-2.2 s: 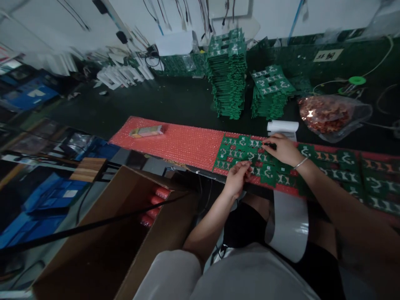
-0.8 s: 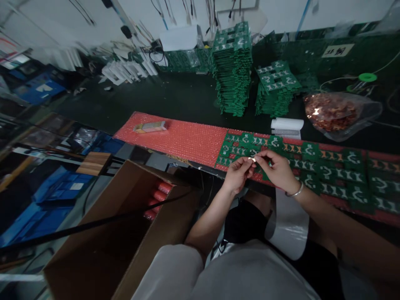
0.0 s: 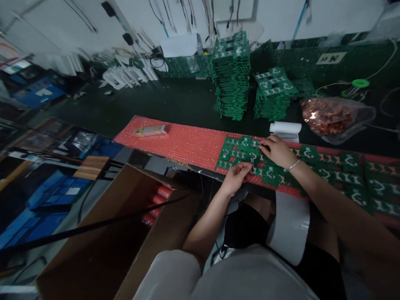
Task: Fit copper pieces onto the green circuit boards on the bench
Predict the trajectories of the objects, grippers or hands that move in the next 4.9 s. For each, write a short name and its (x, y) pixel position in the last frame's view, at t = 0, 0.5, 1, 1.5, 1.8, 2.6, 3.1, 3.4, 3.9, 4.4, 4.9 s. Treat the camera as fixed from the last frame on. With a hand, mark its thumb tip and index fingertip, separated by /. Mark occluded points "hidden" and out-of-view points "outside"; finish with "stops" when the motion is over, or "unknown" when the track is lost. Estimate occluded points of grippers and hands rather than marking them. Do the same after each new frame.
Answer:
handful of small copper pieces: (245, 171) (243, 170) (242, 165) (242, 169) (241, 169) (242, 171) (240, 168) (241, 169) (241, 168) (238, 167) (239, 173)
left hand: (253, 164)/(254, 168) (242, 157)/(249, 161) (235, 154)/(248, 157) (248, 161)/(248, 167) (245, 159)/(247, 167) (244, 160)/(249, 162) (234, 154)/(245, 158) (237, 155)/(246, 159) (237, 155)/(246, 159) (229, 153)/(243, 157) (241, 162)/(245, 168)
right hand: (259, 146)/(259, 145) (262, 148)/(259, 151) (246, 166)/(244, 166) (249, 169)/(244, 169) (248, 163)/(244, 161) (254, 145)/(251, 148) (257, 148)/(254, 148) (256, 149)/(252, 147) (256, 151)/(252, 148) (251, 157)/(248, 155) (246, 164)/(244, 165)

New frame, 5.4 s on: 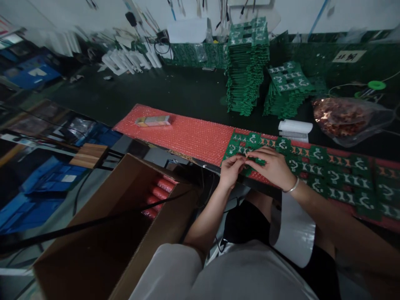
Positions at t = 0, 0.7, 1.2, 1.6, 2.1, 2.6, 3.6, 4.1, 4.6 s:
handful of small copper pieces: (242, 167) (238, 165) (235, 164) (235, 164) (232, 161) (230, 160) (225, 159) stops
left hand: (247, 157)/(247, 162) (237, 154)/(241, 157) (236, 155)/(241, 158) (237, 155)/(240, 157) (225, 149)/(235, 153) (222, 148)/(236, 153) (228, 159)/(229, 154) (223, 160)/(225, 153) (219, 153)/(224, 152)
right hand: (247, 161)/(245, 158) (244, 140)/(244, 139) (244, 140)/(243, 141) (244, 140)/(245, 142) (244, 147)/(238, 148) (233, 157)/(231, 159) (243, 154)/(243, 153) (238, 151)/(239, 152) (234, 158)/(230, 155)

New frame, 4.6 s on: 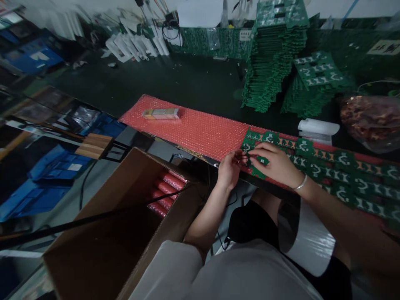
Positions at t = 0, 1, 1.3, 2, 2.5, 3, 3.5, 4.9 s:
handful of small copper pieces: (241, 158) (250, 170) (249, 169) (250, 166) (244, 165) hidden hidden (245, 167)
left hand: (235, 152)/(241, 152) (256, 161)/(259, 168) (251, 160)/(256, 163) (249, 158)/(256, 161) (241, 152)/(251, 154) (257, 163)/(256, 165) (261, 167)/(259, 173) (238, 152)/(255, 154)
right hand: (252, 159)/(247, 155) (255, 167)/(251, 162) (263, 154)/(260, 152) (264, 155)/(260, 156) (249, 171)/(246, 168) (260, 169)/(257, 168) (262, 173)/(257, 170) (253, 173)/(248, 166)

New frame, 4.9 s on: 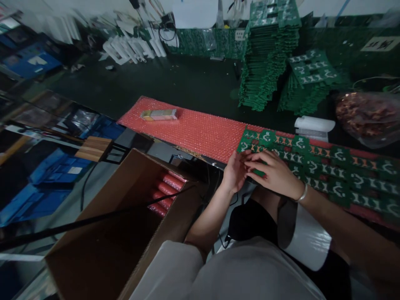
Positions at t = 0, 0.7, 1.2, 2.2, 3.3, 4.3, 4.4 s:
left hand: (236, 150)/(252, 152) (252, 159)/(253, 160) (250, 159)/(252, 162) (254, 162)/(256, 163) stops
right hand: (250, 171)/(246, 164) (257, 166)/(247, 163) (254, 166)/(250, 164) (256, 166)/(258, 158) (256, 167)/(252, 162) stops

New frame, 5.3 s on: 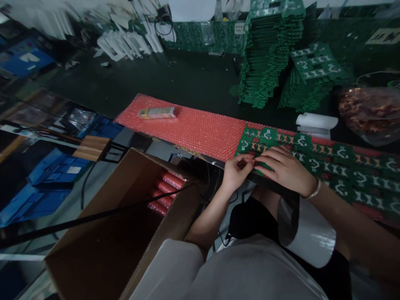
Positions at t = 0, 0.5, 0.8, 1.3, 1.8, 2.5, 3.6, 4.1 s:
small copper piece: (254, 161) (256, 157) (259, 137) (253, 134) (253, 134) (253, 133) hidden hidden
small copper piece: hidden (251, 157) (243, 153) (243, 153) (243, 154) (242, 154) (247, 139) (247, 131)
left hand: (258, 162)/(255, 160) (254, 159)/(251, 156) (248, 154)/(244, 151) (248, 154)/(245, 151) (247, 154)/(245, 151) (246, 154)/(244, 152) (241, 153)/(238, 148) (244, 157)/(243, 151)
right hand: (258, 167)/(254, 162) (259, 162)/(257, 159) (261, 142)/(261, 139) (252, 133)/(253, 133) (253, 133)/(255, 134) (254, 134)/(256, 136) (247, 142)/(246, 140) (246, 132)/(247, 133)

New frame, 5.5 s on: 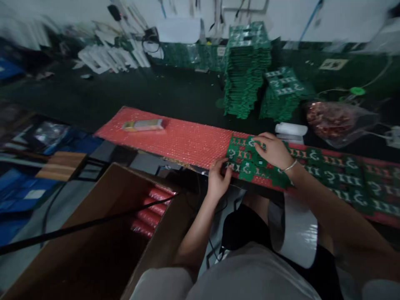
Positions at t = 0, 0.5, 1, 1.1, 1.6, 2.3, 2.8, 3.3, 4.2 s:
handful of small copper pieces: hidden hidden (347, 123) (348, 124) (346, 148) (326, 211) (294, 194) (271, 191) (272, 193)
left hand: (231, 166)/(230, 160) (269, 173)/(271, 167) (310, 176)/(311, 173) (320, 176)/(318, 174) (332, 139)/(350, 140) (333, 197)/(331, 201) (311, 196)/(302, 187) (280, 184)/(279, 180) (278, 182)/(281, 182)

